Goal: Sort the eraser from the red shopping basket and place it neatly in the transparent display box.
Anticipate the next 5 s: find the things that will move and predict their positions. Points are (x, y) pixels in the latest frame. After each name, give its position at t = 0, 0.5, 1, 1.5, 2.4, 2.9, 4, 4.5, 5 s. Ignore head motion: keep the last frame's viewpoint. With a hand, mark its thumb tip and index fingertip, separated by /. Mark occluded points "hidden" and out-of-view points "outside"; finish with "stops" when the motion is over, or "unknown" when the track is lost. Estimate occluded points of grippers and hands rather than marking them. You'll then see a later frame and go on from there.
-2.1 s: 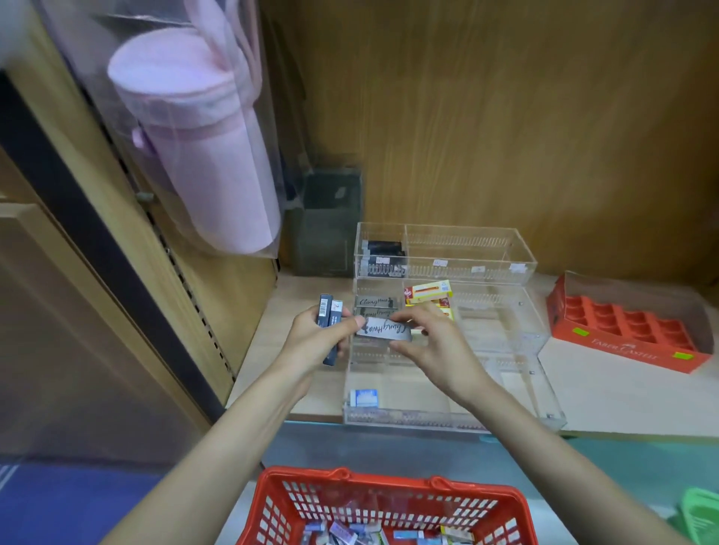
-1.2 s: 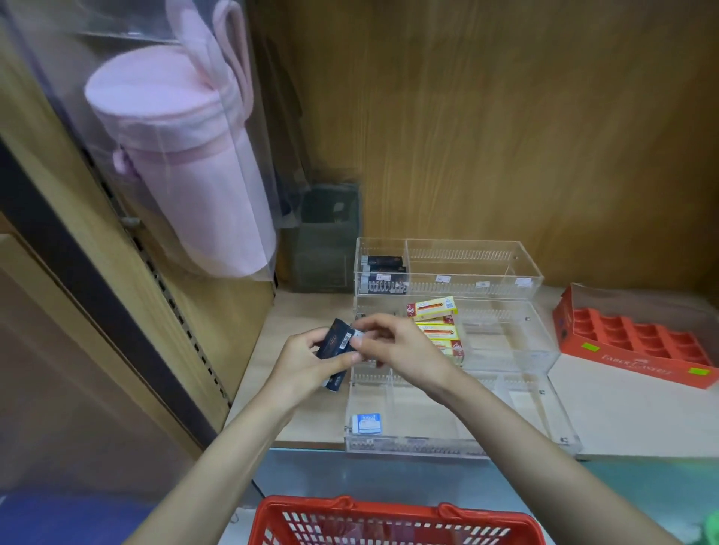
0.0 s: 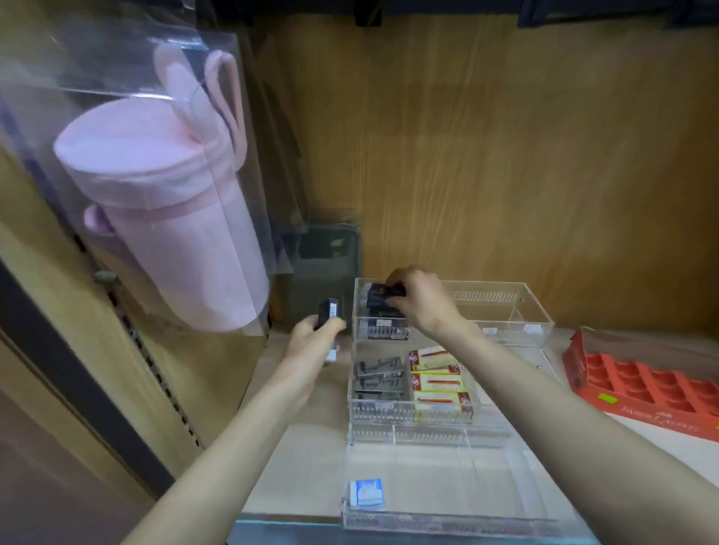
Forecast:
black eraser: (329, 320) (330, 319) (337, 294) (381, 291) (384, 307) stops
left hand: (343, 315)/(342, 319) (344, 328)/(336, 308) (346, 301)/(340, 282) (382, 295)/(381, 277) (385, 358)/(394, 357) (383, 352)/(391, 351) (406, 452)/(402, 429) outside outside
right hand: (386, 297)/(385, 285) (384, 293)/(382, 286) (370, 299)/(375, 294) (415, 272)/(425, 267) (469, 416)/(457, 375) (436, 367)/(436, 345) (493, 410)/(487, 405) outside outside

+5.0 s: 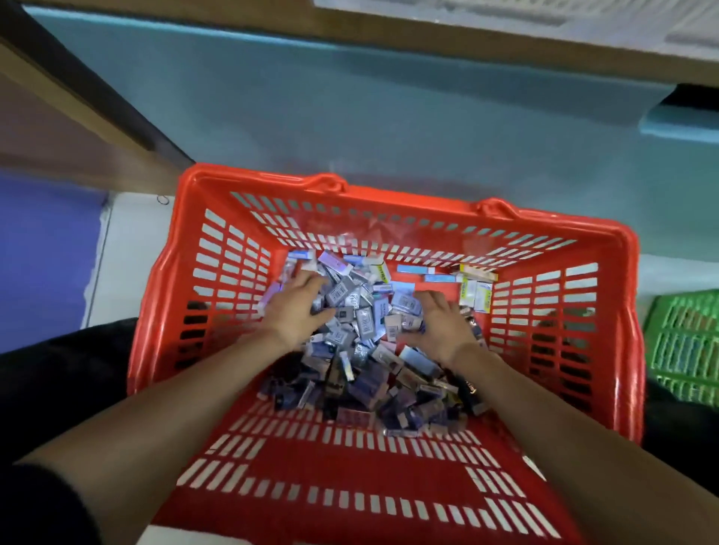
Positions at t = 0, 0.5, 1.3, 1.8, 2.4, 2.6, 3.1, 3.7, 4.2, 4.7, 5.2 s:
left hand: (335, 306)/(329, 276) (363, 302)/(352, 290) (422, 315)/(412, 301) unknown
right hand: (397, 332)/(414, 288) (382, 324)/(405, 295) (420, 288)/(419, 309) unknown

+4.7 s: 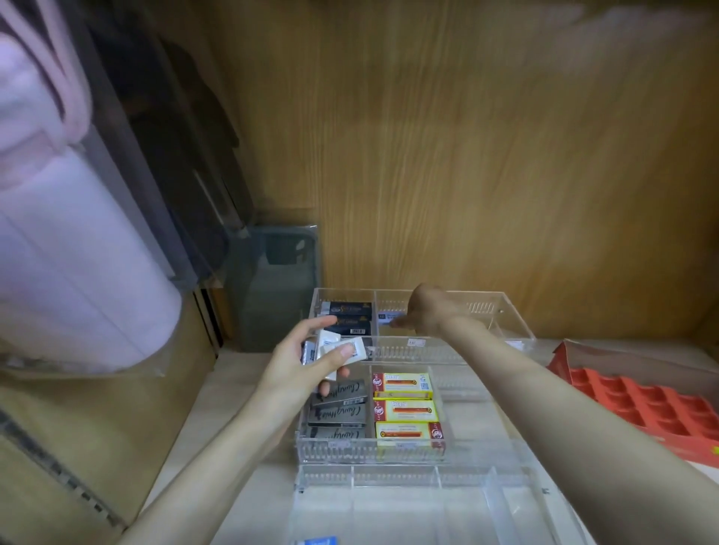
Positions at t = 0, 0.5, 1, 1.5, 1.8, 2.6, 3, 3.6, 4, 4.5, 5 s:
small white eraser: (448, 324) (434, 299) (431, 303) (456, 302) (430, 318) (420, 319) stops
small white eraser: (348, 351) (354, 338) (349, 330) (350, 338) (350, 341) (347, 344) (366, 373) (383, 376) (432, 314) (419, 313) hidden
small white eraser: (327, 343) (331, 333) (328, 322) (331, 334) (332, 337) (329, 339) (337, 398) (324, 398) (345, 359) (356, 348) (356, 349)
small grey-blue eraser: (309, 352) (311, 340) (307, 332) (310, 341) (312, 344) (309, 348) (316, 375) (306, 388) (331, 384) (331, 371) (322, 383)
left hand: (351, 348)/(340, 317) (360, 337)/(348, 306) (355, 328)/(346, 302) (356, 335)/(348, 313) (356, 337)/(348, 315) (351, 339)/(345, 320) (363, 354)/(366, 354) (371, 394)/(360, 364) (352, 352)/(362, 333) (352, 336)/(354, 326) (355, 352)/(365, 330)
right hand: (386, 321)/(413, 321) (430, 298)/(429, 275) (430, 307)/(430, 286) (461, 301)/(452, 298) (439, 320)/(431, 305) (422, 322)/(446, 325) (374, 379)/(369, 359) (395, 406)/(399, 366) (440, 323)/(444, 307) (429, 318)/(434, 307) (402, 316)/(396, 318)

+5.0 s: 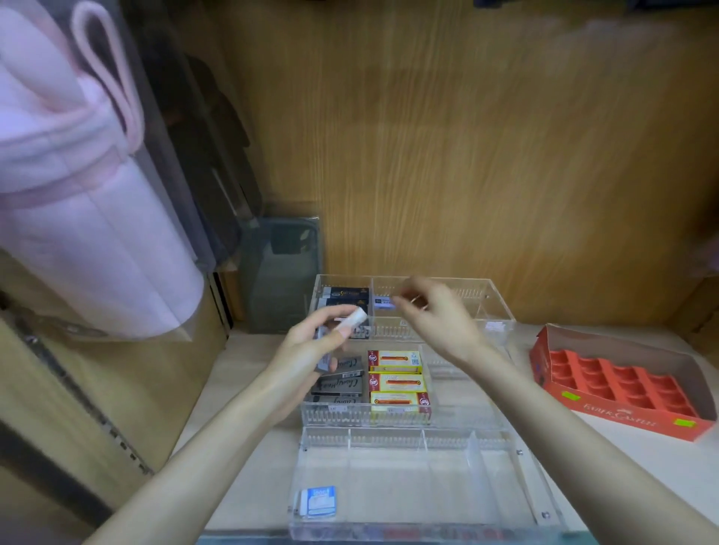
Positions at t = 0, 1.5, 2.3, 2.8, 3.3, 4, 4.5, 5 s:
small white eraser: (352, 321) (418, 293) stops
small grey-blue eraser: (324, 354) (338, 338) (331, 341) (330, 341) (351, 351) (386, 325) (393, 311) (394, 311)
left hand: (352, 328)/(361, 309) (333, 307)/(344, 305) (327, 309)/(338, 306) (325, 309)/(336, 306) (347, 333)/(350, 327) (372, 336)/(363, 297) (338, 336)/(334, 320) (334, 335)/(332, 327)
right hand: (395, 298)/(389, 299) (427, 295)/(433, 291) (425, 298)/(434, 294) (419, 303)/(438, 302) (349, 376)/(356, 345) (392, 336)/(395, 313) (400, 306)/(412, 306) (388, 309)/(414, 305)

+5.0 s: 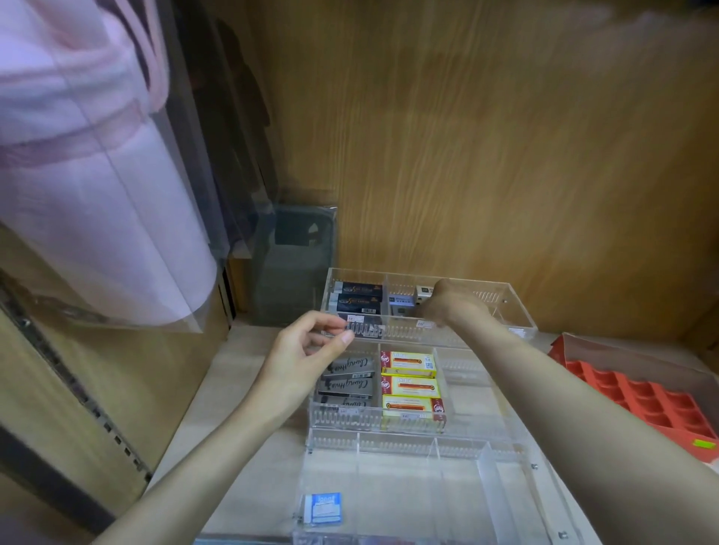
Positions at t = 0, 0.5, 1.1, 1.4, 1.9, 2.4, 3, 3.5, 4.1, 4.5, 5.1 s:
left hand: (349, 333)/(348, 325) (339, 356)/(339, 347) outside outside outside outside outside outside outside outside outside
right hand: (401, 308)/(429, 306) (406, 312)/(426, 314) outside outside outside outside outside outside outside outside outside

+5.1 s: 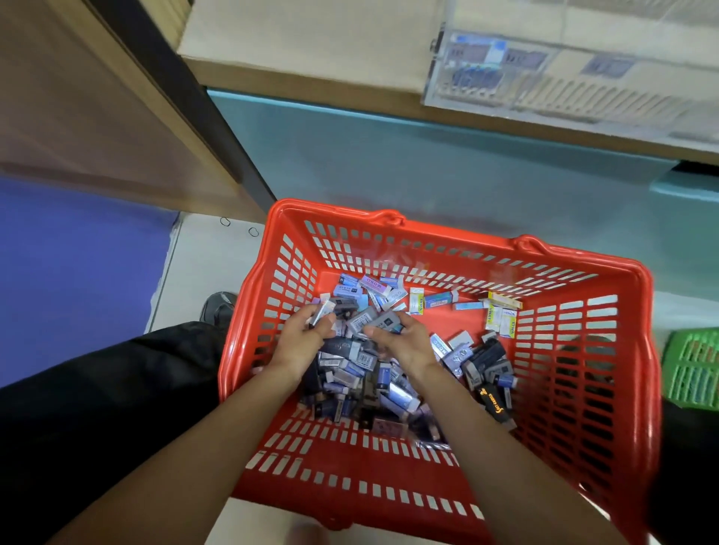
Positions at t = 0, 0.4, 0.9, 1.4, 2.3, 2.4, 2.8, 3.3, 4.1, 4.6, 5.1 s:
small grey eraser with dark logo: (385, 324) (466, 323) (699, 284) outside outside hidden outside outside outside stops
grey eraser with barcode: (361, 321) (423, 324) (550, 278) (523, 67) outside hidden hidden hidden hidden hidden outside
white eraser in bright blue sleeve: hidden hidden hidden (610, 85) outside hidden hidden hidden hidden hidden outside
yellow-green and white Lyra eraser: hidden hidden (567, 366) (553, 150) outside outside hidden hidden hidden hidden outside
left hand: (334, 313)/(336, 306) (391, 328)/(407, 302) (641, 368)/(624, 284) (593, 112)/(577, 65) outside unknown
right hand: (364, 333)/(374, 321) (430, 345)/(433, 327) (647, 375)/(568, 302) outside/(661, 68) unknown

